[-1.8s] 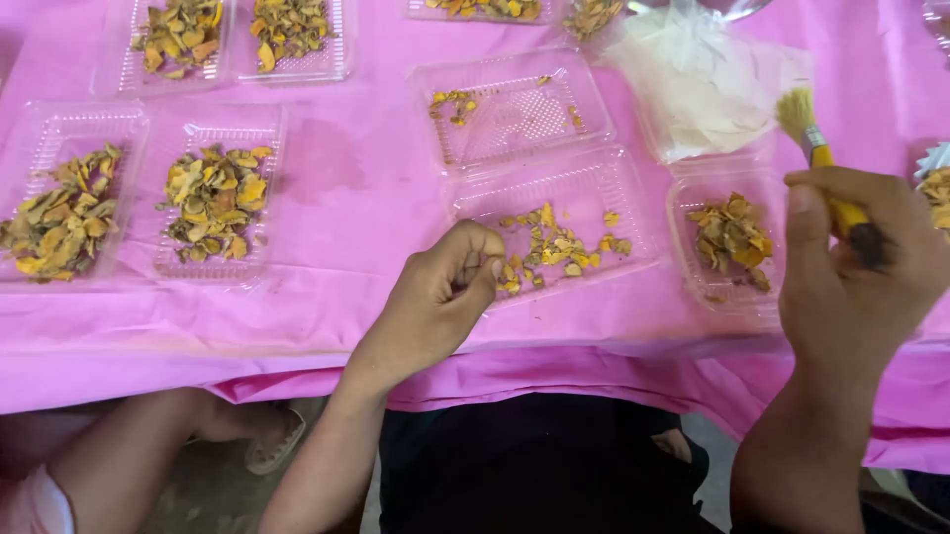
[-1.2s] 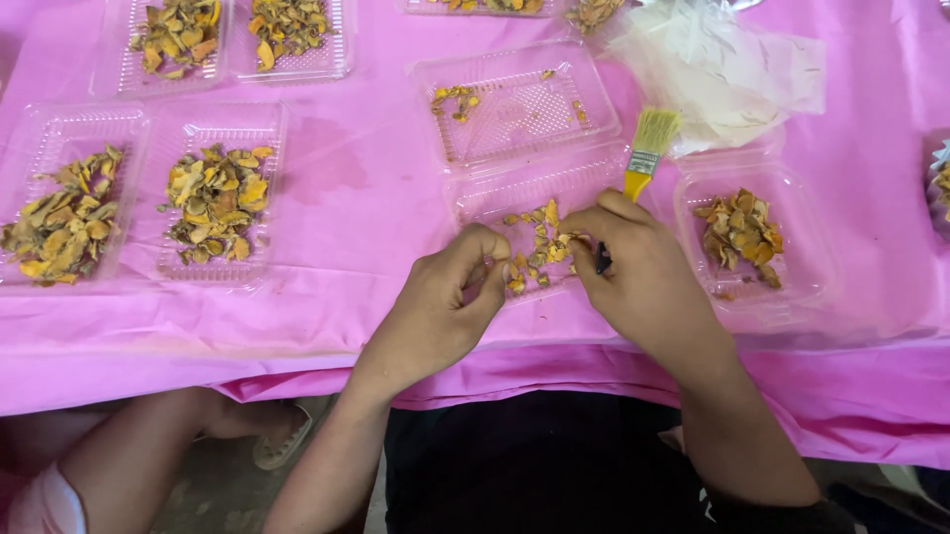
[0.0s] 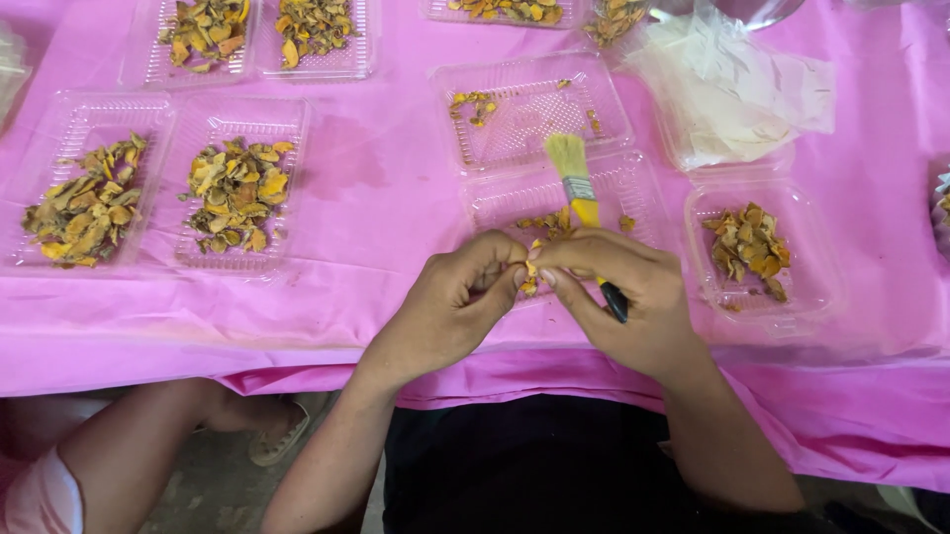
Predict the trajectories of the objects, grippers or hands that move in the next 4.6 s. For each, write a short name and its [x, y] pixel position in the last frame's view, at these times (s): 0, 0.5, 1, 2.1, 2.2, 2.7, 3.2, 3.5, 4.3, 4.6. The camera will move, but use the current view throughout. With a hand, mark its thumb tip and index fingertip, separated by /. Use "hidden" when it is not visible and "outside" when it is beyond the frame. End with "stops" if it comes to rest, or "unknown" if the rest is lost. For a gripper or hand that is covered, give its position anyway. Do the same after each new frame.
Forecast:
yellow-handled paintbrush: [588, 218] [564, 217] [644, 303] [579, 239] [568, 229] [560, 240] [552, 232] [555, 234] [631, 340] [629, 284]
dried turmeric slice: [531, 267] [512, 256] [502, 240] [519, 257] [523, 258] [527, 258] [520, 263] [525, 259] [510, 255] [518, 255]
left hand: [524, 272]/[533, 279] [517, 270]/[514, 282] [499, 256]/[479, 275] [513, 271]/[516, 279] [513, 275]/[520, 286] [516, 267]/[526, 275] [520, 267]/[518, 283] [519, 276]/[517, 291] [502, 267]/[493, 287] [511, 270]/[501, 289]
right hand: [541, 268]/[526, 264] [523, 271]/[513, 268] [716, 392]/[672, 309] [537, 273]/[547, 249] [521, 267]/[534, 242] [532, 277]/[523, 273] [525, 267]/[514, 262] [527, 265]/[522, 249] [676, 376]/[635, 343] [632, 311]/[608, 293]

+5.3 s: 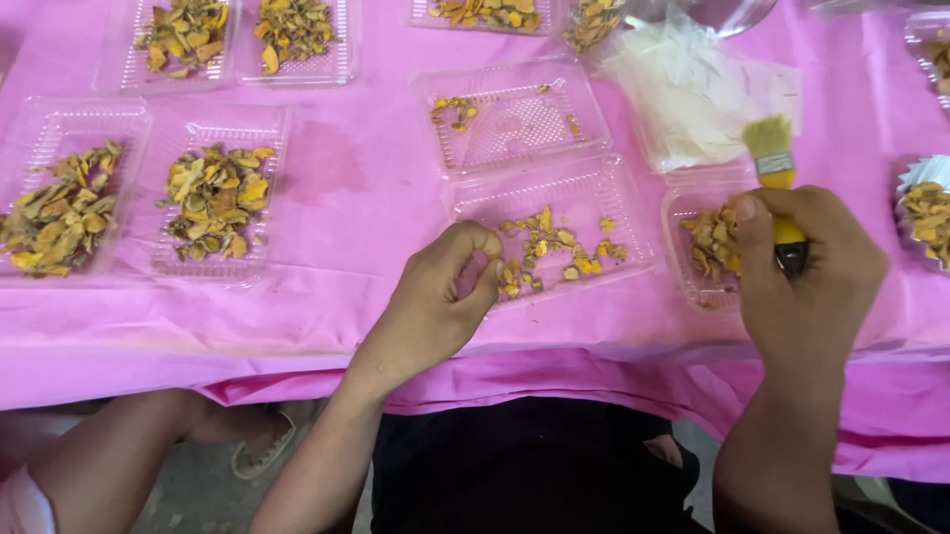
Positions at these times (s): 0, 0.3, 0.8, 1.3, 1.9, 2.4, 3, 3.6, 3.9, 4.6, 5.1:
yellow-handled paintbrush: [778, 190] [632, 187] [598, 200] [563, 224] [558, 208] [549, 206] [541, 214] [570, 319] [565, 328] [524, 248] [543, 243]
dried turmeric slice: hidden hidden hidden hidden hidden [508, 271] [497, 264] [479, 250] [478, 249] [495, 257] [515, 269]
left hand: [495, 268]/[492, 273] [497, 271]/[500, 275] [500, 276]/[503, 275] [496, 269]/[505, 274] [489, 265]/[493, 272] [492, 273]/[487, 284] [495, 274]/[488, 289] [483, 275]/[470, 282] [481, 270]/[471, 283] [490, 275]/[499, 279] [500, 285]/[529, 271]
right hand: [746, 198]/[746, 208] [609, 234]/[567, 196] [539, 240]/[533, 233] [516, 252]/[514, 261] [525, 294]/[508, 287] [522, 266]/[519, 274] [502, 261]/[502, 264] [621, 378]/[572, 323] [617, 384]/[566, 347] [487, 280]/[491, 265] [519, 267]/[528, 262]

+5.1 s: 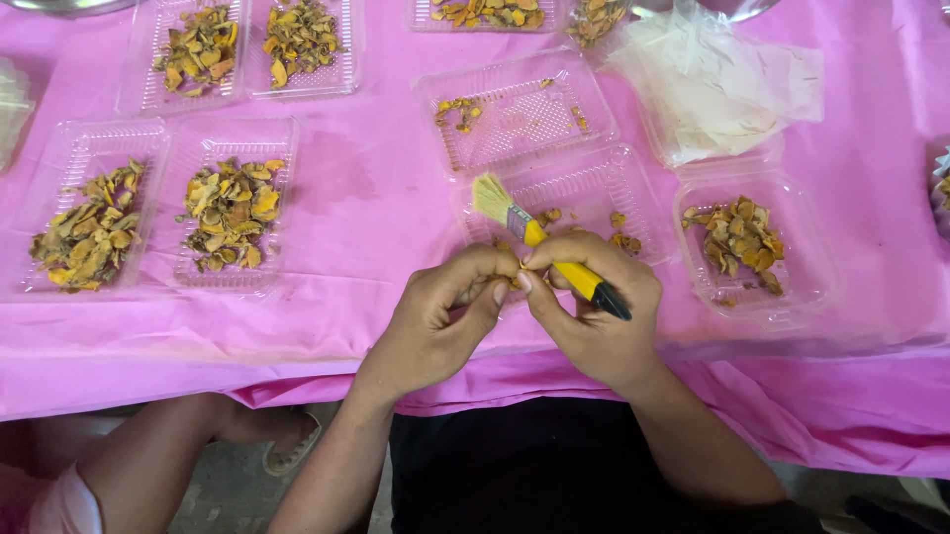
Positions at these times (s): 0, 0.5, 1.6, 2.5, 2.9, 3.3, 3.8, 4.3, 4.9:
yellow-handled paintbrush: [546, 245] [533, 253] [540, 249] [691, 192] [651, 192] [596, 222] [571, 234] [633, 264] [599, 325]
dried turmeric slice: hidden hidden hidden [579, 235] [578, 233] [538, 248] [510, 261] [498, 256] [496, 254]
left hand: [504, 287]/[533, 273] [507, 288]/[517, 295] [501, 288]/[508, 292] [497, 277]/[504, 269] [499, 276]/[504, 271] [505, 277]/[511, 277] [503, 274]/[504, 283] [498, 270]/[478, 289] [496, 270]/[486, 286]
right hand: [523, 270]/[531, 264] [518, 282]/[520, 270] [507, 279]/[510, 257] [625, 255]/[609, 240] [591, 239]/[581, 239] [536, 258]/[532, 253] [513, 266]/[508, 252] [678, 299]/[630, 251] [640, 390]/[598, 325]

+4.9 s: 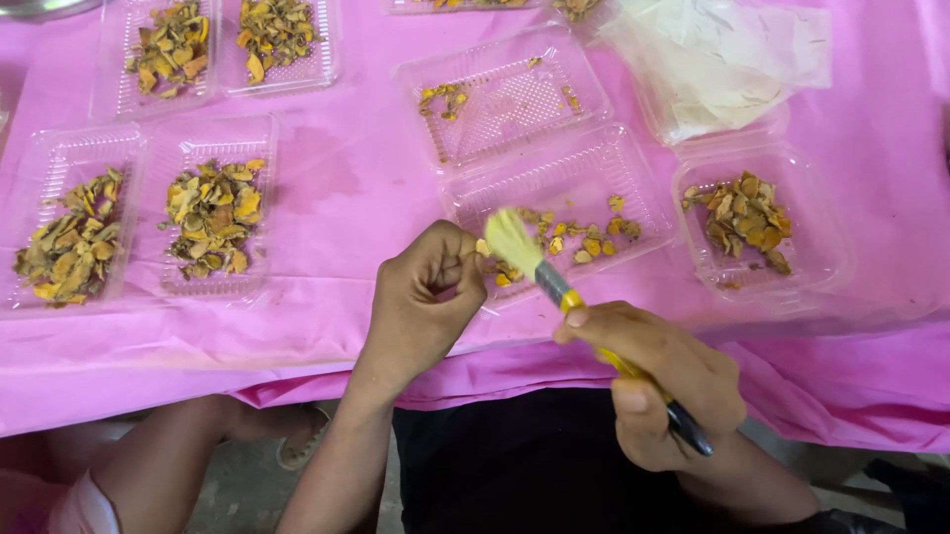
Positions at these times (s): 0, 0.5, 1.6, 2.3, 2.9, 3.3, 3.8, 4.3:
yellow-handled paintbrush: [586, 322] [541, 243] [546, 257] [591, 343] [564, 265] [742, 246] [697, 187] [636, 180]
dried turmeric slice: [482, 248] [490, 257] [513, 279] [475, 262] [487, 274] hidden hidden hidden
left hand: [483, 265]/[473, 282] [484, 270]/[487, 286] [502, 289]/[516, 286] [476, 269]/[460, 288] [484, 282]/[479, 296] [484, 261]/[480, 238] [481, 258]/[484, 250] [489, 263]/[492, 253]
right hand: [630, 391]/[587, 321] [530, 271]/[506, 250] [520, 274]/[518, 269] [617, 389]/[592, 338] [538, 302]/[529, 271] [698, 270]/[689, 257] [647, 234]/[613, 227] [593, 243]/[594, 249]

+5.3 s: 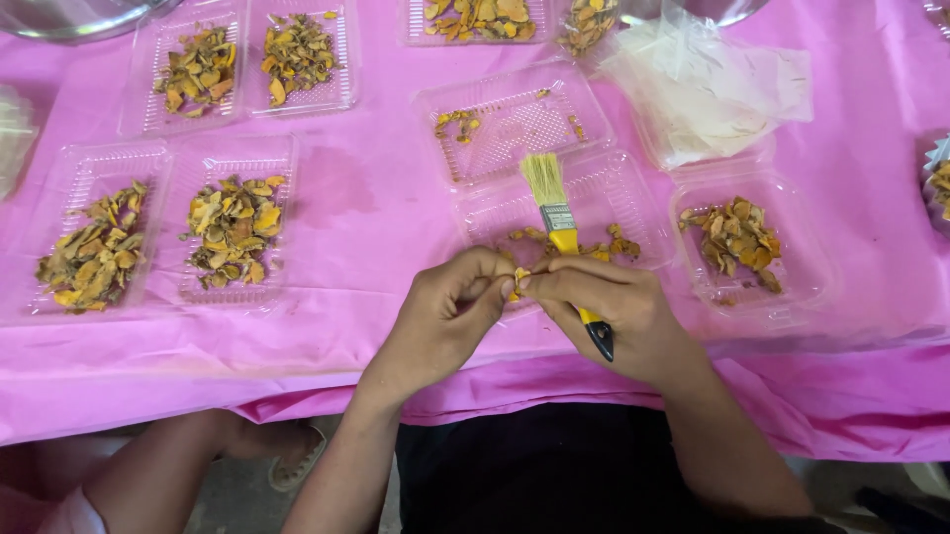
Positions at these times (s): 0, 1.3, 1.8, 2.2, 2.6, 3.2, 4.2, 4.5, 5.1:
yellow-handled paintbrush: [568, 252] [596, 327] [583, 343] [542, 260] [538, 259] [553, 278] [608, 277] [569, 260] [654, 233]
dried turmeric slice: [521, 274] [497, 276] [489, 272] [503, 280] [504, 278] [488, 275] [496, 278] [517, 285] hidden
left hand: [512, 287]/[524, 292] [480, 287]/[472, 301] [480, 289]/[480, 299] [497, 292]/[498, 304] [502, 283]/[506, 294] [483, 282]/[463, 300] [492, 280]/[492, 291] [508, 286]/[509, 301] [484, 277]/[499, 262]
right hand: [533, 286]/[525, 303] [619, 358]/[591, 327] [600, 377]/[576, 349] [520, 289]/[514, 276] [524, 290]/[511, 283] [565, 312]/[536, 274] [605, 327]/[571, 295] [535, 297]/[527, 279] [630, 281]/[581, 255]

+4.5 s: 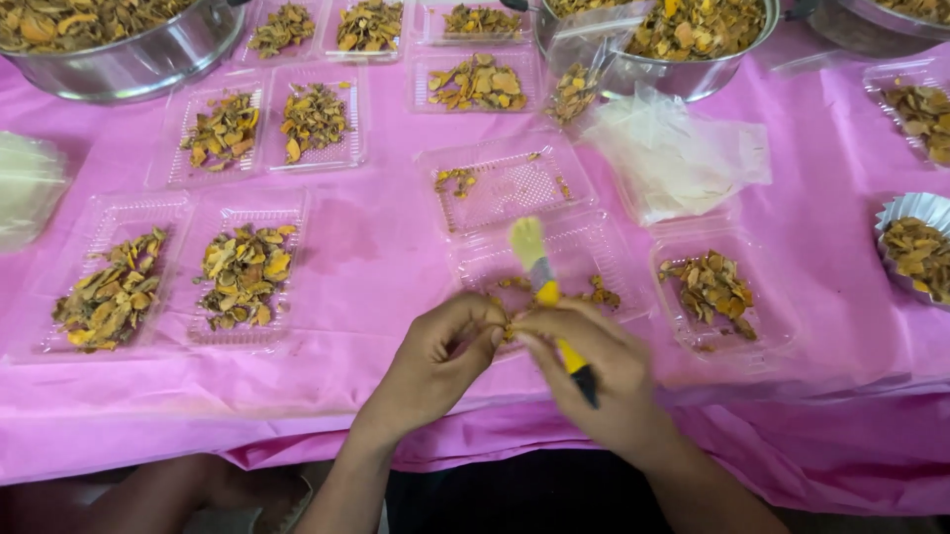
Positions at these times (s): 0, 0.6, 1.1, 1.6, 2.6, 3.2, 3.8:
yellow-handled paintbrush: [554, 307] [629, 284] [526, 282] [570, 249] [528, 261] [539, 278] [529, 281]
left hand: [500, 331]/[500, 345] [478, 322]/[491, 309] [474, 314]/[484, 321] [482, 318]/[488, 316] [481, 321]/[491, 315] [491, 326]/[500, 327] [494, 332]/[506, 329]
right hand: [524, 341]/[516, 324] [611, 327]/[565, 302] [495, 347]/[488, 348] [527, 300]/[516, 296] [504, 315]/[496, 316] [506, 318]/[492, 319] [504, 325]/[488, 324]

